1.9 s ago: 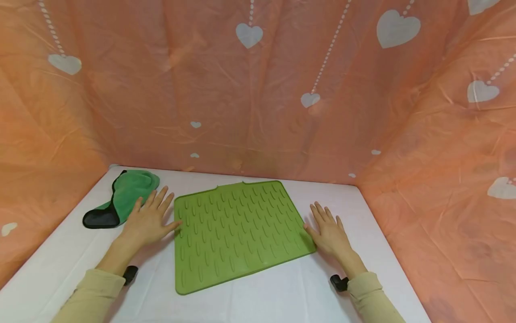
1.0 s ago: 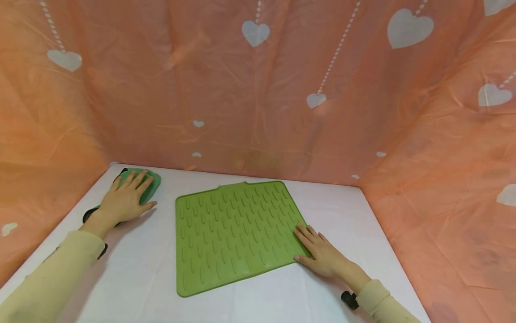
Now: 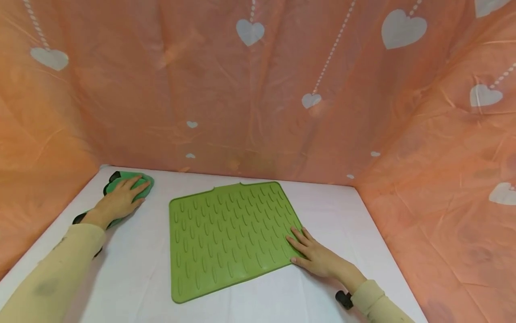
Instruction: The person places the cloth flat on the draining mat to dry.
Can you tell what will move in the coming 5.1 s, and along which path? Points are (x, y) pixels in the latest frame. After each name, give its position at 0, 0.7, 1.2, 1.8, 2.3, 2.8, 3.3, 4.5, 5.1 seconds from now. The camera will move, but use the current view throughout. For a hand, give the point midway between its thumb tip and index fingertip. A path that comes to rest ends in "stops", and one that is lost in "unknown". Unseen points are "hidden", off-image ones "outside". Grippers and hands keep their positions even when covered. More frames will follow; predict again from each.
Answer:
green cloth with black trim: (123, 192) (132, 191) (152, 181) (209, 191) (243, 214) (239, 219) (238, 221) (233, 211) (219, 207)
left hand: (143, 192) (141, 181) (160, 166) (217, 177) (249, 198) (242, 212) (232, 203) (223, 236) (190, 205)

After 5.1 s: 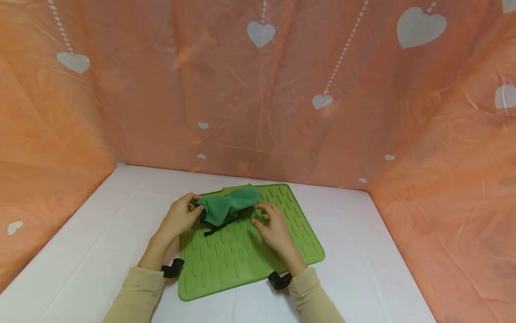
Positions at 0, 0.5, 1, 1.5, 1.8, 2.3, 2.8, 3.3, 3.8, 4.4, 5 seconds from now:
green cloth with black trim: (228, 206) (222, 208) (220, 205) (218, 205) (219, 205) (226, 202) (245, 211) (251, 221) stops
left hand: (200, 204) (192, 206) (183, 204) (184, 204) (184, 204) (188, 203) (203, 213) (212, 243) (214, 249) (215, 254) (218, 260)
right hand: (249, 213) (231, 220) (221, 224) (218, 222) (223, 221) (253, 214) (290, 215) (301, 232) (299, 238) (293, 248) (298, 244)

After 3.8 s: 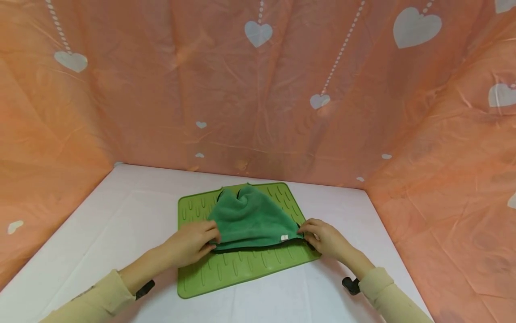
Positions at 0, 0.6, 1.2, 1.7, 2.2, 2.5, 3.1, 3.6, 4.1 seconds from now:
green cloth with black trim: (250, 221) (249, 220) (250, 222) (250, 229) (251, 231) stops
left hand: (213, 248) (214, 253) (217, 258) (220, 279) (218, 283) (220, 278) (211, 211) (211, 193) (210, 193)
right hand: (298, 236) (291, 246) (296, 242) (300, 252) (299, 258) (297, 254) (281, 212) (269, 197) (257, 206)

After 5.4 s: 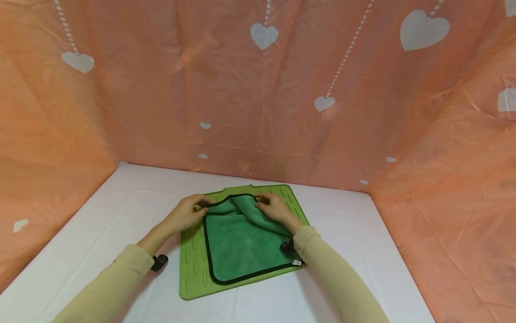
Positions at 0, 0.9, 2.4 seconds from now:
left hand: (207, 206) (205, 192) (216, 215)
right hand: (252, 200) (270, 179) (268, 200)

